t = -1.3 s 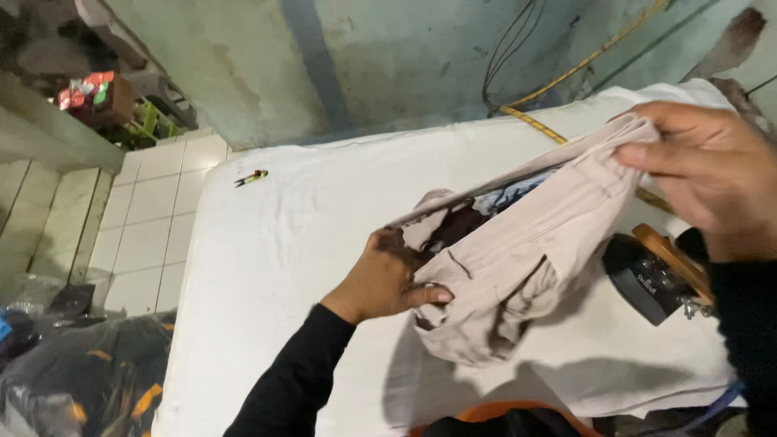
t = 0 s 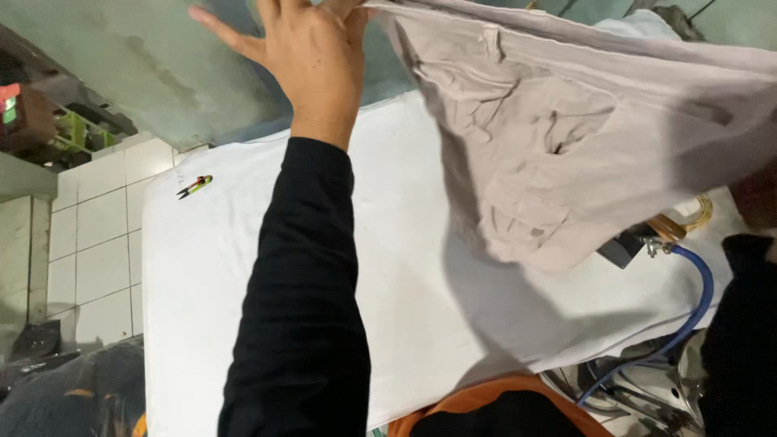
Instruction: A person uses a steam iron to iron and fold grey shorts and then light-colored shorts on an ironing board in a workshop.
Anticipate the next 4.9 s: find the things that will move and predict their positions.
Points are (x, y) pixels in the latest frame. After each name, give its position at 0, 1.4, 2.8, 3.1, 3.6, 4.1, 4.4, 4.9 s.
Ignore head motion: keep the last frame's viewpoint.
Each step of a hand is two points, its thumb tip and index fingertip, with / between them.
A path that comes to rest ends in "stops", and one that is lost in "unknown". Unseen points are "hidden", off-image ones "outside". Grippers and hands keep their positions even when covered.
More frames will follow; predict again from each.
beige cargo shorts: (565, 127) (388, 251) (381, 242) (403, 231) (451, 231) (435, 226) (422, 224) (442, 233)
left hand: (370, 1)/outside (310, 334)/(307, 344) (468, 193)/(459, 173) (475, 160)/(471, 157) (474, 160)/(482, 145) (428, 186)/(418, 183) (484, 190)/(490, 176) (542, 217)/(526, 186)

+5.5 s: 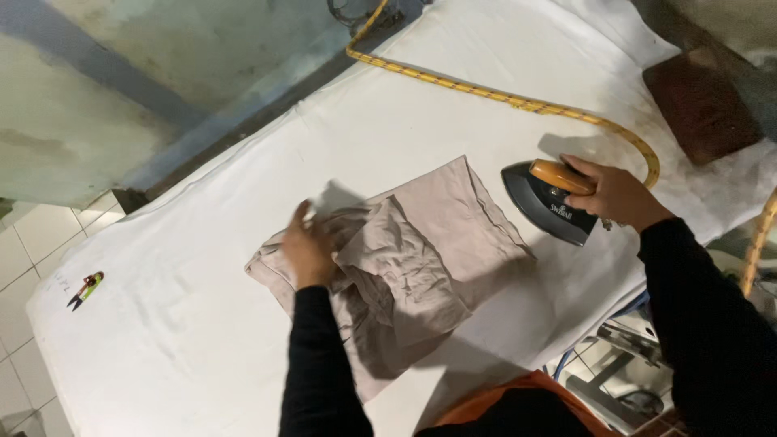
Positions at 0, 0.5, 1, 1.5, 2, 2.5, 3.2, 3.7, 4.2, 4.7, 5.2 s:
beige cargo shorts: (391, 265) (376, 279) (359, 283) (375, 282) (375, 282) (377, 291) (387, 277) (382, 275) (392, 283) (403, 265) (411, 259)
black steam iron with wooden handle: (554, 198) (446, 218) (334, 215) (407, 190) (452, 215) (495, 287) (494, 306) (509, 250) (605, 202) (599, 195) (594, 195)
left hand: (330, 225)/(314, 203) (275, 260)/(261, 262) (261, 274)/(237, 256) (253, 388)/(234, 381) (344, 399)/(341, 397) (330, 391)/(327, 409) (346, 391)/(338, 396) (347, 394)/(337, 400) (403, 351)/(386, 352) (484, 288)/(475, 281) (439, 299)/(415, 269)
right hand: (565, 202)/(560, 157) (445, 212)/(442, 199) (336, 225)/(327, 213) (410, 189)/(407, 184) (445, 218)/(460, 203) (520, 311)/(500, 301) (504, 329)/(501, 322) (516, 252)/(538, 248) (626, 180)/(650, 141) (625, 169)/(626, 162) (597, 218)/(588, 210)

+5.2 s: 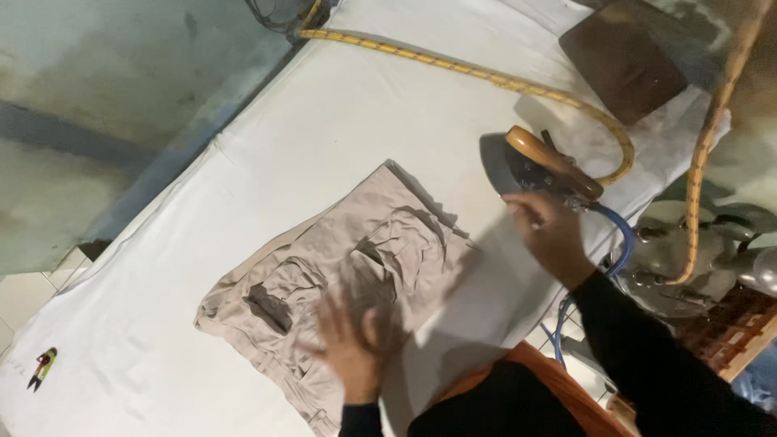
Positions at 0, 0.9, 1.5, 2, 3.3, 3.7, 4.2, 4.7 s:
beige cargo shorts: (334, 285) (326, 270) (360, 267) (325, 279) (321, 297) (317, 298) (318, 297) (322, 294)
left hand: (377, 316)/(347, 291) (401, 197)/(379, 178) (361, 159)/(363, 162) (376, 251)/(348, 246) (375, 269)/(365, 279) (373, 266)/(364, 276) (400, 295)/(381, 300) (393, 297)/(380, 299)
right hand: (519, 204)/(512, 196) (452, 263)/(453, 258) (478, 262)/(480, 257) (400, 244)/(386, 215) (390, 215)/(392, 211) (381, 248)/(362, 227) (425, 266)/(419, 263) (422, 265)/(426, 265)

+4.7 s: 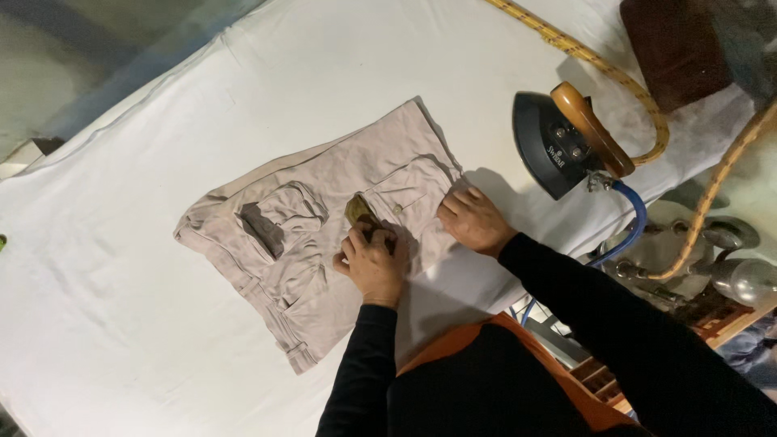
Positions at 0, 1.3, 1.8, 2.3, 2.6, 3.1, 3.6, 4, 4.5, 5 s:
beige cargo shorts: (328, 228) (331, 228) (329, 231) (328, 234) (330, 234) (334, 229) (334, 229) (335, 238) (335, 231) (345, 233)
left hand: (401, 245)/(388, 243) (403, 239)/(403, 238) (446, 259)/(425, 213) (397, 236)/(370, 232) (412, 242)/(396, 220) (369, 286)/(344, 261) (363, 283)/(341, 257) (450, 198)/(440, 166) (475, 205)/(454, 158) (471, 201)/(453, 158)
right hand: (440, 215)/(444, 216) (444, 226)/(451, 226) (420, 194)/(406, 166) (408, 216)/(402, 172) (407, 209)/(391, 186) (376, 236)/(358, 200) (416, 209)/(409, 172) (487, 210)/(498, 198) (481, 220)/(487, 209) (490, 221)/(497, 214)

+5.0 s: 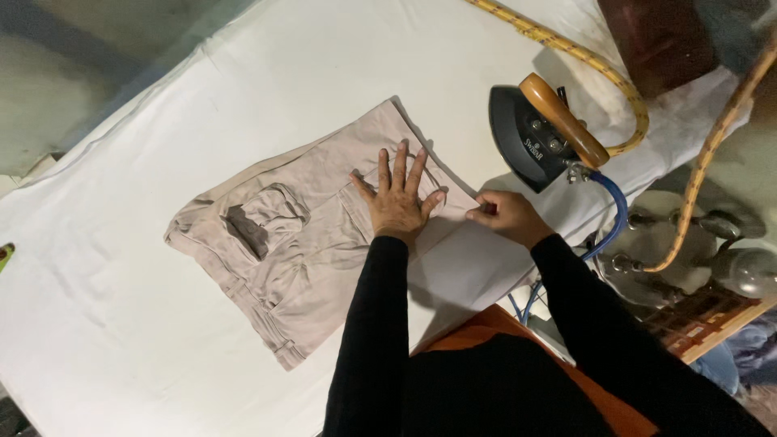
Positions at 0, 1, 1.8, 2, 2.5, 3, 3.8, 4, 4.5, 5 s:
beige cargo shorts: (325, 228) (325, 227) (296, 231) (292, 234) (279, 242) (291, 232) (296, 230) (286, 231) (269, 247) (267, 251)
left hand: (444, 192)/(424, 150) (278, 240)/(233, 218) (155, 225)/(142, 223) (179, 240)/(143, 218) (180, 253)/(173, 239) (172, 241)/(161, 244) (176, 233)/(170, 230) (178, 232)/(160, 231) (229, 231)/(192, 217) (222, 249)/(212, 247)
right hand: (467, 212)/(476, 205) (275, 186)/(283, 175) (310, 163)/(306, 155) (299, 171)/(299, 160) (288, 167)/(288, 165) (358, 127)/(355, 126) (371, 99)/(368, 85) (328, 137)/(335, 104) (261, 187)/(257, 182) (264, 231)/(246, 193)

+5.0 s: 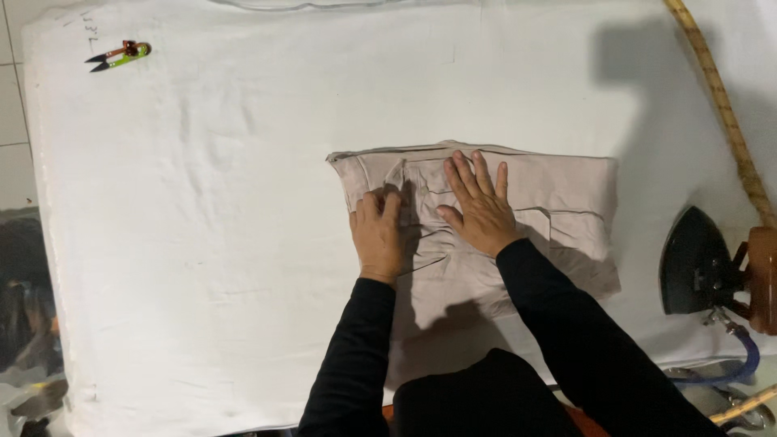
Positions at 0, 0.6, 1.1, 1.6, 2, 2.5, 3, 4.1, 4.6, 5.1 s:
beige cargo shorts: (474, 243) (479, 236) (483, 233) (481, 235) (476, 237) (476, 237) (483, 243) (483, 230) (473, 223) (473, 223)
left hand: (402, 205)/(399, 198) (424, 206)/(403, 203) (426, 216)/(434, 186) (428, 226)/(414, 193) (395, 207)/(385, 194) (313, 180)/(300, 178) (375, 326)/(367, 331) (604, 225)/(588, 181) (587, 195)/(575, 153) (638, 258)/(648, 220)
right hand: (440, 208)/(447, 163) (445, 207)/(452, 163) (464, 200)/(466, 164) (436, 186)/(433, 186) (417, 195)/(415, 171) (406, 213)/(409, 167) (414, 286)/(404, 251) (612, 167)/(618, 161) (685, 193)/(699, 182) (737, 281)/(766, 267)

